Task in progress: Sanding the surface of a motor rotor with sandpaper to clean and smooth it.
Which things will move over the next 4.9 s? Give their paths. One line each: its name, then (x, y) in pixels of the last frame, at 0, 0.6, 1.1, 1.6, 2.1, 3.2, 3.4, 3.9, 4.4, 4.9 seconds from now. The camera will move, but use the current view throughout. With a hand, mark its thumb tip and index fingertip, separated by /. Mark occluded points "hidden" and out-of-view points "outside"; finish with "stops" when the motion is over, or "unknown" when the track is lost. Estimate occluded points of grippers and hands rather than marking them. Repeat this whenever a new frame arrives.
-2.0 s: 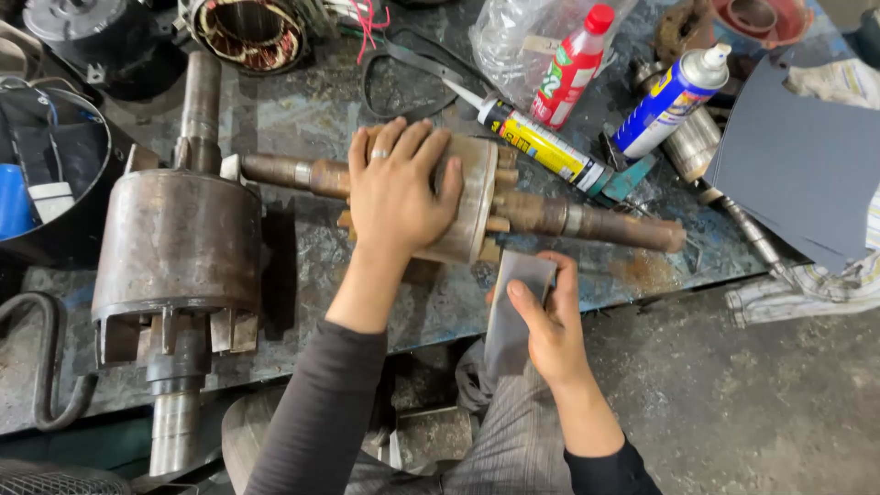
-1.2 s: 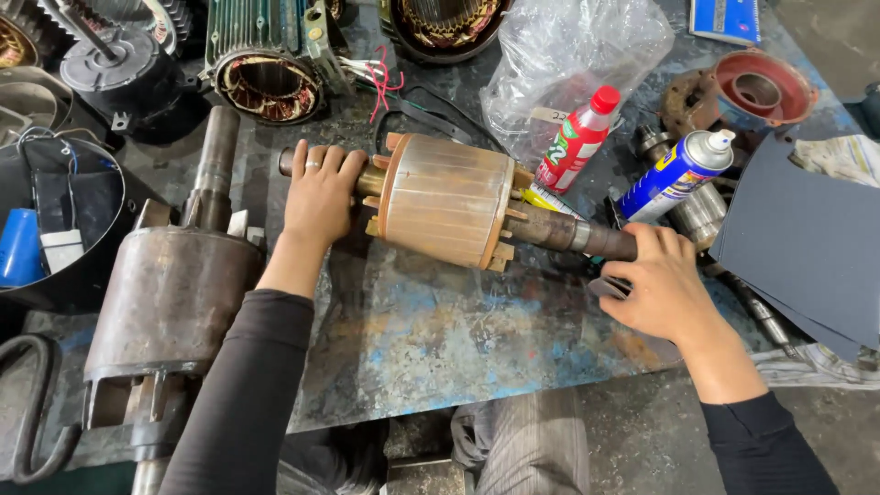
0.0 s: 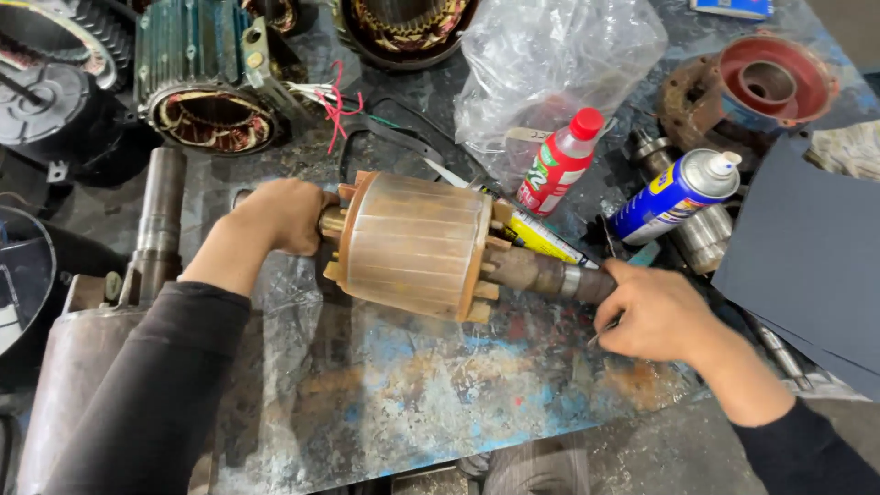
rusty orange motor rotor with shaft: (415, 247) (415, 320) (416, 314) (421, 323) (420, 316) (415, 317) (414, 316) (418, 316) stops
folded gray sandpaper: (605, 330) (646, 390) (612, 372) (589, 288) (505, 339) (499, 388) (497, 361) (499, 314) (504, 361) (492, 257)
left hand: (304, 235)/(329, 221) (289, 315)/(303, 307) (307, 322)/(321, 293) (320, 300)/(326, 230) (429, 262)/(396, 249) (420, 255)/(399, 249) (421, 256)/(400, 250) (417, 252)/(399, 247) (415, 257)/(405, 248) (415, 272)/(400, 259)
right hand: (608, 336)/(601, 339) (645, 395)/(657, 416) (656, 350)/(651, 326) (610, 249)/(607, 227) (499, 299)/(506, 250) (490, 333)/(459, 278) (497, 317)/(480, 261) (476, 248)/(454, 203) (482, 290)/(462, 238) (462, 207)/(447, 168)

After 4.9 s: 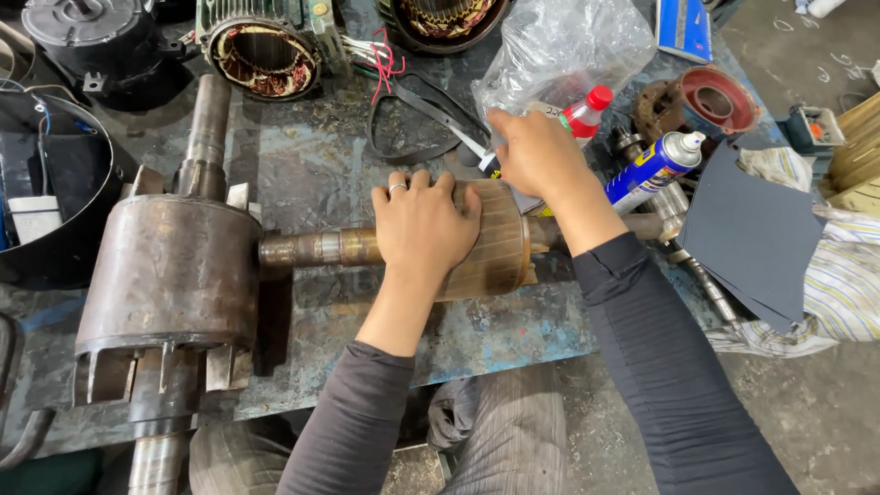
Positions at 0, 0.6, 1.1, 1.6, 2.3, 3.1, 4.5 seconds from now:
folded gray sandpaper: (523, 197) (536, 246) (550, 296) (549, 279) (541, 318) (548, 310) (525, 212)
left hand: (469, 194)/(447, 190) (459, 185)/(446, 190) (466, 190)/(448, 189) (486, 194)/(455, 196) (485, 194)/(457, 192) (472, 191)/(452, 192) (490, 221)/(457, 202)
right hand: (504, 150)/(492, 119) (531, 274)/(519, 219) (544, 274)/(559, 249) (532, 235)/(550, 242) (531, 239)/(545, 245) (533, 230)/(541, 232) (506, 161)/(506, 154)

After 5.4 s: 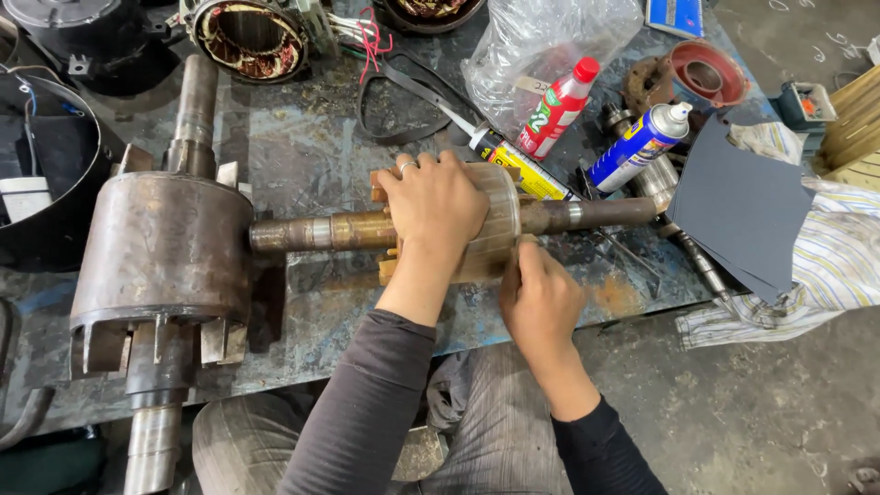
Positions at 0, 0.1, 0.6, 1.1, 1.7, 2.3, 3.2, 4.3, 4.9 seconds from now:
rusty orange motor rotor with shaft: (457, 224) (456, 223) (450, 216) (449, 209) (448, 207) (448, 210) (449, 210) (453, 218) (454, 219)
folded gray sandpaper: (514, 282) (511, 288) (519, 267) (517, 276) (513, 213) (521, 260) (523, 269) (514, 191) (522, 280)
left hand: (463, 165)/(446, 175) (461, 163)/(444, 172) (467, 158)/(446, 172) (453, 144)/(439, 162) (453, 139)/(437, 159) (455, 143)/(439, 162) (459, 144)/(444, 161) (463, 159)/(450, 175) (458, 151)/(446, 171)
right hand: (523, 249)/(518, 269) (518, 265)/(515, 274) (516, 178)/(523, 196) (515, 245)/(516, 264) (507, 130)/(516, 139) (512, 180)/(518, 187) (522, 213)/(523, 225) (490, 127)/(524, 150) (518, 222)/(538, 249)

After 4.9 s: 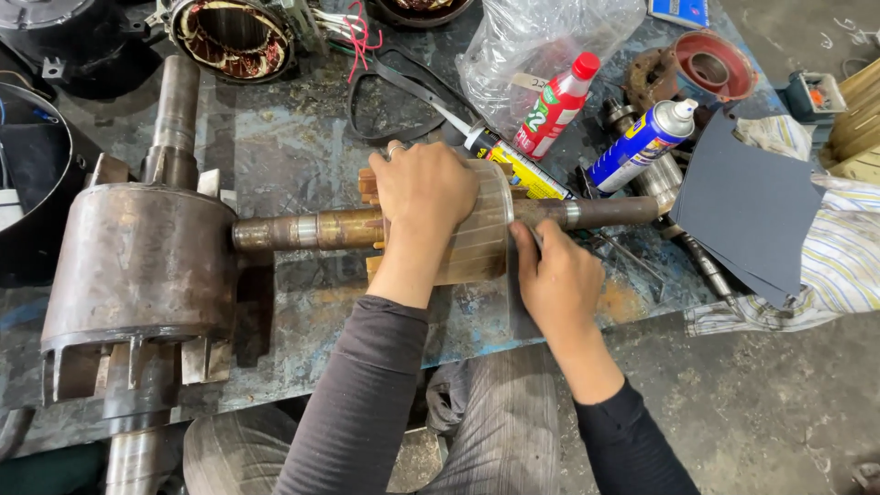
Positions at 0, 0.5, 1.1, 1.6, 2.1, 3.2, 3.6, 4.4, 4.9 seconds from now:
rusty orange motor rotor with shaft: (448, 224) (449, 223) (447, 222) (445, 221) (445, 218) (437, 253) (442, 271) (421, 201) (433, 186)
folded gray sandpaper: (520, 289) (519, 227) (512, 194) (499, 284) (557, 298) (596, 248) (599, 265) (629, 246) (556, 303)
left hand: (451, 154)/(440, 174) (463, 160)/(442, 179) (457, 159)/(440, 173) (455, 148)/(444, 161) (399, 164)/(413, 139) (322, 279)/(332, 250) (331, 294)/(333, 275) (292, 214)/(296, 196) (355, 242)/(334, 215)
right hand: (515, 228)/(537, 256) (503, 151)/(530, 176) (483, 121)/(497, 127) (500, 221)/(520, 244) (575, 247)/(573, 265) (594, 197)/(601, 215) (603, 210)/(608, 226) (627, 203)/(636, 209) (533, 239)/(530, 217)

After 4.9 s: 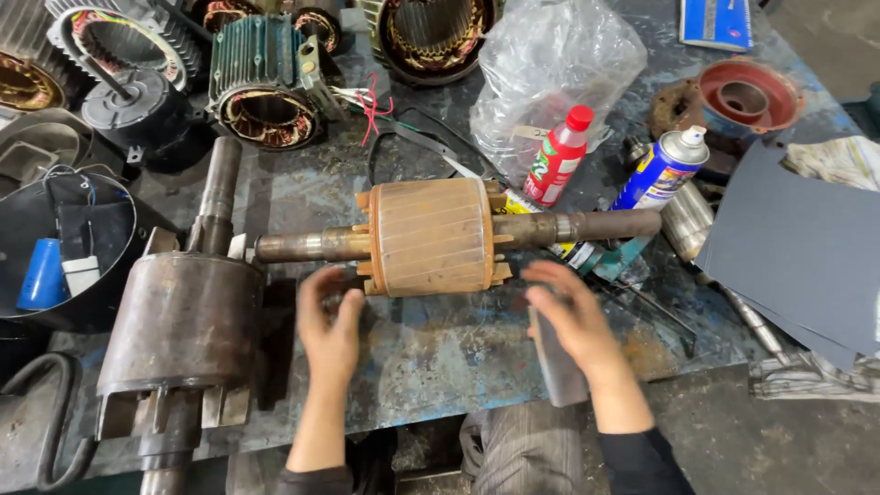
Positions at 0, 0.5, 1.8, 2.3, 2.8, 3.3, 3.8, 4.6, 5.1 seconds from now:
rusty orange motor rotor with shaft: (430, 238) (432, 241) (438, 254) (436, 290) (432, 284) (432, 291) (438, 287) stops
folded gray sandpaper: (555, 355) (507, 345) (510, 371) (536, 391) (536, 388) (532, 292) (514, 283) (510, 297) (501, 274)
left hand: (356, 293)/(336, 269) (426, 297)/(383, 268) (372, 290)/(378, 323) (379, 339)/(389, 380) (358, 329)/(378, 375) (458, 254)/(441, 220) (461, 251)/(445, 223) (458, 245)/(444, 224) (454, 238)/(443, 225)
right hand: (528, 289)/(531, 264) (470, 286)/(482, 264) (497, 285)/(498, 323) (505, 315)/(521, 345) (504, 302)/(513, 334) (538, 183)/(540, 185) (473, 227)/(493, 209) (473, 235)/(476, 214) (480, 259)/(494, 247)

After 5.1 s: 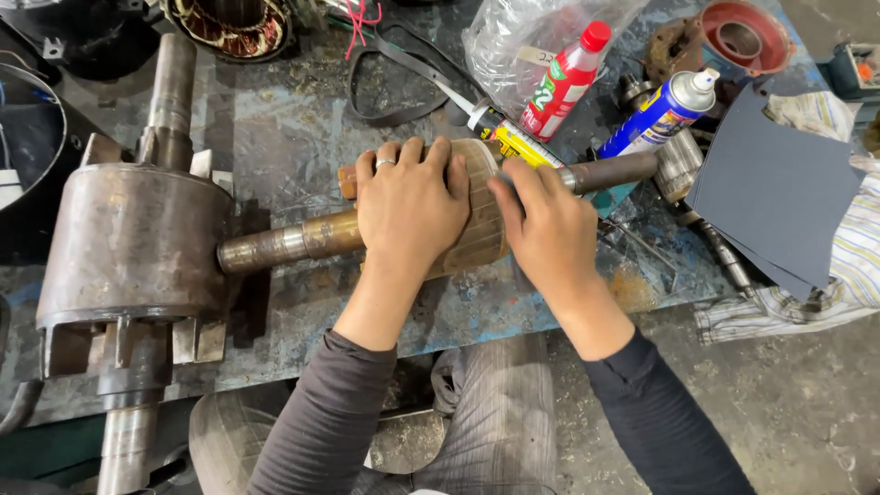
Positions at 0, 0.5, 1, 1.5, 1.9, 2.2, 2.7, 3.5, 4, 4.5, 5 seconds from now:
folded gray sandpaper: (512, 199) (516, 219) (520, 222) (504, 187) (526, 286) (527, 227) (503, 178) (505, 261) (515, 248) (506, 268) (515, 202)
left hand: (460, 161)/(443, 149) (458, 165)/(442, 148) (461, 160)/(441, 149) (455, 161)/(438, 150) (457, 156)/(445, 154) (457, 160)/(445, 153) (452, 161)/(443, 154) (455, 142)/(449, 151) stops
right hand: (491, 182)/(506, 170) (479, 133)/(490, 125) (495, 196)/(503, 191) (466, 110)/(476, 103) (500, 205)/(501, 209) (490, 154)/(493, 153) (464, 113)/(471, 112) (502, 204)/(505, 199) (490, 167)/(498, 166) (499, 222)/(502, 220) (479, 119)/(486, 121)

